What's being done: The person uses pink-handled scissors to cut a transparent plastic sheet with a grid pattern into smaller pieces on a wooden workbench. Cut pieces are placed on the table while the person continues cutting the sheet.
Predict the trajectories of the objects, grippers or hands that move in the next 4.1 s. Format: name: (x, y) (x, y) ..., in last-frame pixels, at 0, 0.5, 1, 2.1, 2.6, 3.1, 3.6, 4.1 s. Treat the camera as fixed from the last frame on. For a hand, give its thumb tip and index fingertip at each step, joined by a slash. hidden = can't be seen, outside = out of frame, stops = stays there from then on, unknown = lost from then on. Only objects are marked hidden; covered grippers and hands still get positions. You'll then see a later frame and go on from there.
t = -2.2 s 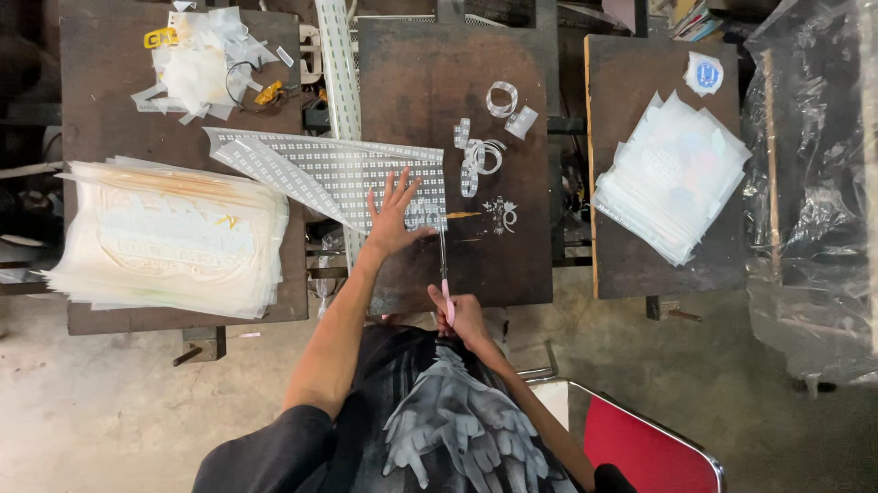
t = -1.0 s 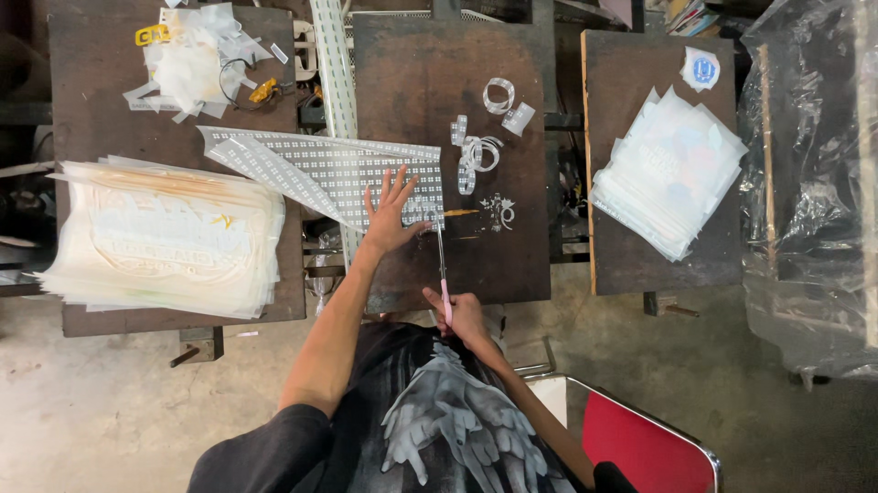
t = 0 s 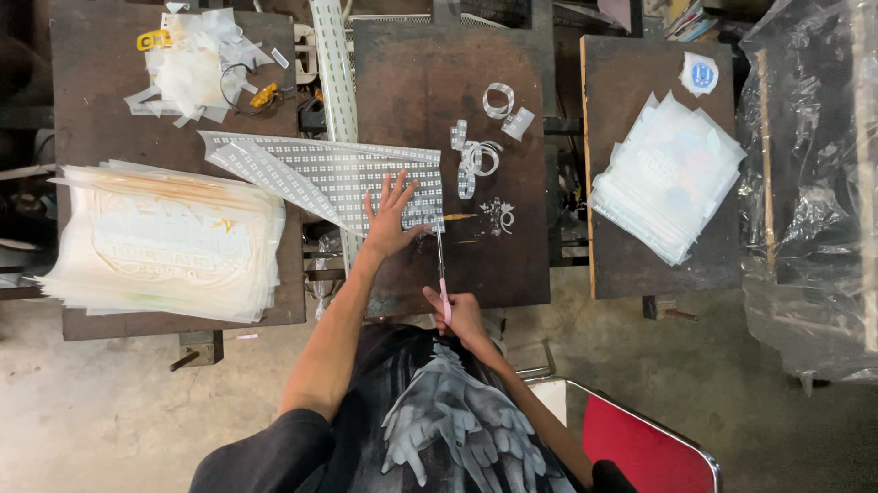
pink-handled scissors: (442, 274) (442, 272) (442, 267) (441, 260) (441, 255) (441, 255) (440, 247) (440, 243)
right hand: (421, 291)/(435, 313) (422, 288)/(436, 312) (421, 283)/(435, 307) (421, 282)/(438, 302) (421, 273)/(436, 294) (420, 274)/(435, 293) (420, 265)/(435, 286) (418, 260)/(432, 281)

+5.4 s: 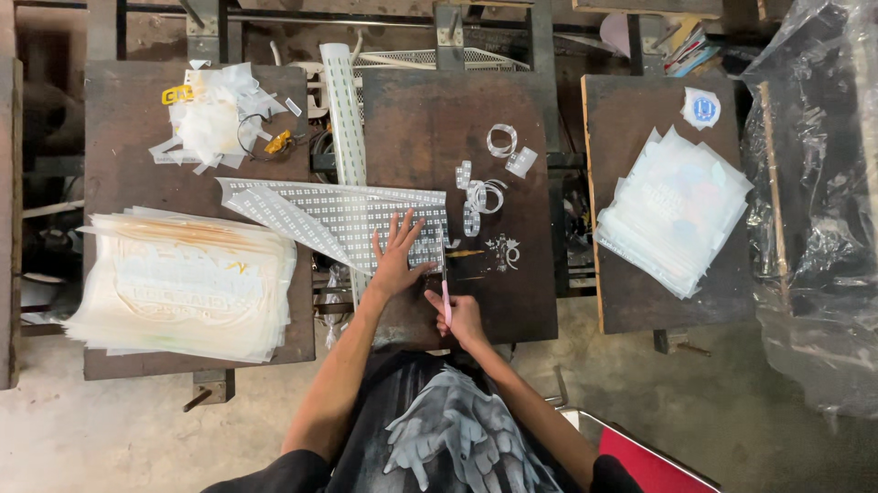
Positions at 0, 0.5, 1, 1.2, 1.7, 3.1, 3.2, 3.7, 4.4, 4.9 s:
pink-handled scissors: (444, 275) (444, 270) (444, 269) (445, 266) (443, 262) (443, 258) (443, 258) (442, 254) stops
right hand: (423, 293)/(437, 313) (425, 287)/(439, 307) (424, 287)/(439, 308) (426, 282)/(441, 303) (423, 278)/(438, 300) (421, 272)/(436, 294) (421, 271)/(436, 294) (423, 266)/(437, 288) (422, 266)/(436, 288) (422, 257)/(437, 280)

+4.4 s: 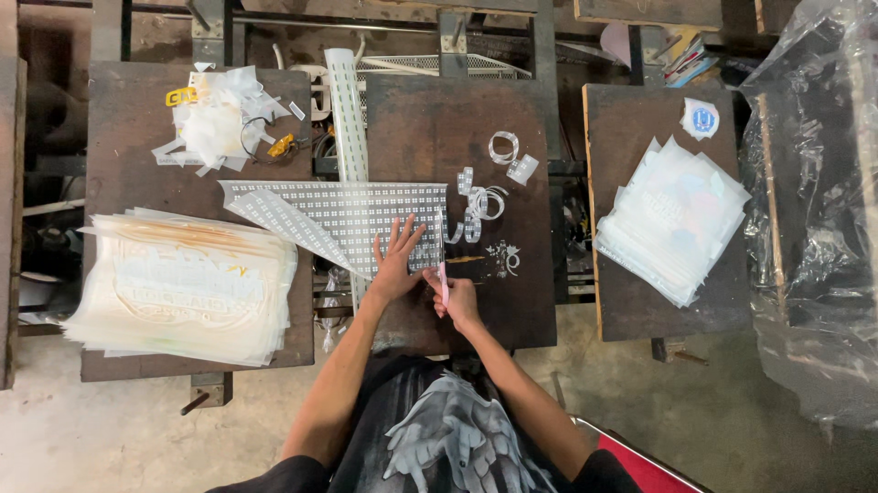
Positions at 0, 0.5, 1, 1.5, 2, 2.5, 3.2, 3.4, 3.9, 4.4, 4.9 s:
pink-handled scissors: (442, 259) (443, 254) (443, 253) (444, 248) (444, 245) (444, 242) (443, 239) (444, 236) (441, 235) (443, 230) (441, 226)
right hand: (423, 272)/(436, 294) (423, 263)/(437, 287) (421, 262)/(436, 286) (424, 261)/(439, 284) (421, 257)/(438, 280) (423, 254)/(440, 276) (422, 252)/(435, 273) (424, 247)/(438, 269) (420, 245)/(435, 268) (422, 243)/(437, 265) (420, 238)/(435, 261)

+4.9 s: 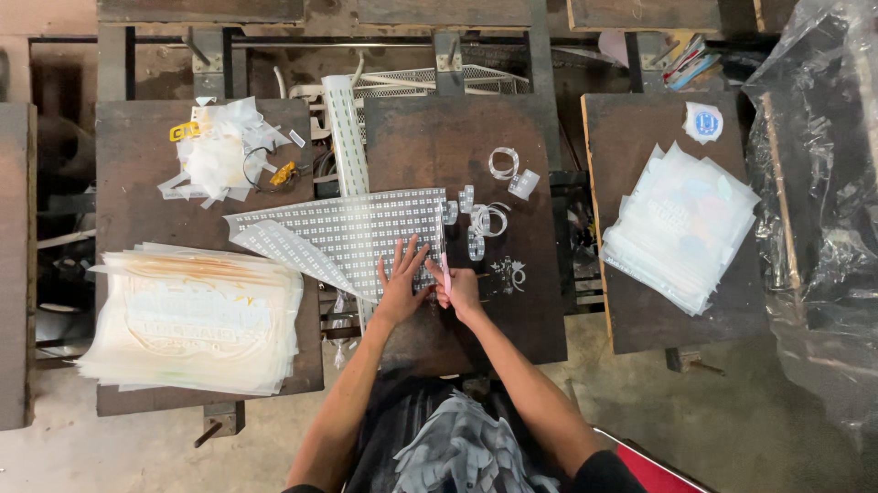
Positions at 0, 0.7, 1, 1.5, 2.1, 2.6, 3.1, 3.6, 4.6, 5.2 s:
pink-handled scissors: (443, 248) (444, 239) (443, 239) (446, 233) (495, 246) (498, 275) (529, 240) (535, 250) (512, 277) (500, 303)
transparent grid-patterned plastic sheet: (359, 242) (359, 240) (358, 239) (359, 238) (371, 251) (365, 254) (389, 254) (393, 247) (393, 233) (387, 244)
curled plastic strip: (450, 212) (450, 212) (450, 212) (450, 212) (502, 247) (504, 250) (494, 247) (494, 247) (491, 233) (488, 221)
curled plastic strip: (494, 220) (494, 220) (494, 220) (494, 220) (494, 220) (494, 220) (539, 227) (684, 232) stops
left hand: (430, 290)/(428, 244) (436, 287)/(429, 243) (435, 287)/(428, 242) (438, 286)/(429, 242) (452, 314)/(443, 251) (432, 291)/(440, 265) (469, 281)/(475, 263) (458, 267)/(456, 237) (448, 282)/(441, 208) (453, 279)/(451, 227)
right hand: (423, 261)/(439, 283) (425, 251)/(442, 273) (421, 250)/(439, 272) (423, 244)/(442, 267) (471, 261)/(485, 282) (475, 296)/(496, 321) (504, 266)/(521, 285) (510, 275)/(532, 296) (504, 312)/(527, 316) (482, 327)/(496, 353)

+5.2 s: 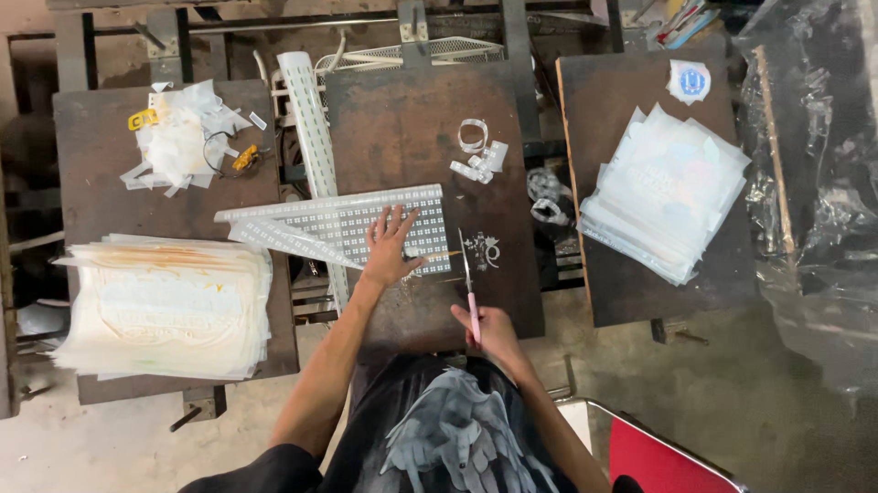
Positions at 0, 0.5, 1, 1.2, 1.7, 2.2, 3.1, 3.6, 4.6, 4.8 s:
pink-handled scissors: (469, 285) (474, 292) (502, 259) (544, 218) (540, 212) (474, 81) (471, 312) (450, 317) stops
curled plastic strip: (547, 211) (547, 211) (547, 211) (508, 150) (461, 75) (440, 41) (446, 103) stops
left hand: (423, 263)/(418, 209) (428, 267)/(426, 217) (429, 266)/(424, 215) (428, 267)/(421, 214) (428, 266)/(419, 213) (429, 266)/(419, 212) (429, 262)/(417, 213) (435, 274)/(415, 215) stops
right hand: (451, 310)/(467, 335) (456, 330)/(482, 331) (483, 288)/(503, 287) (543, 238)/(551, 240) (541, 244)/(547, 236) (493, 121)/(496, 115) (462, 336)/(471, 362) (436, 337)/(449, 364) (428, 337)/(445, 358) (428, 336)/(445, 356)

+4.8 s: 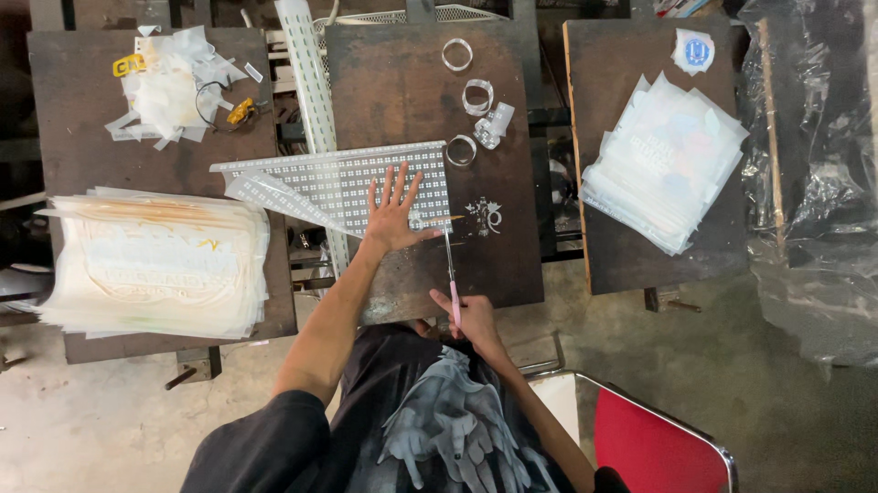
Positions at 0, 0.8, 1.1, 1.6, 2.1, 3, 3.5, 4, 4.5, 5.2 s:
right hand: (431, 295)/(447, 316) (431, 292)/(445, 314) (432, 292)/(446, 312) (432, 293)/(446, 314) (432, 297)/(448, 314) (434, 295)/(451, 309) (434, 292)/(451, 307) (434, 289)/(451, 306) (431, 282)/(447, 301) (433, 276)/(447, 294)

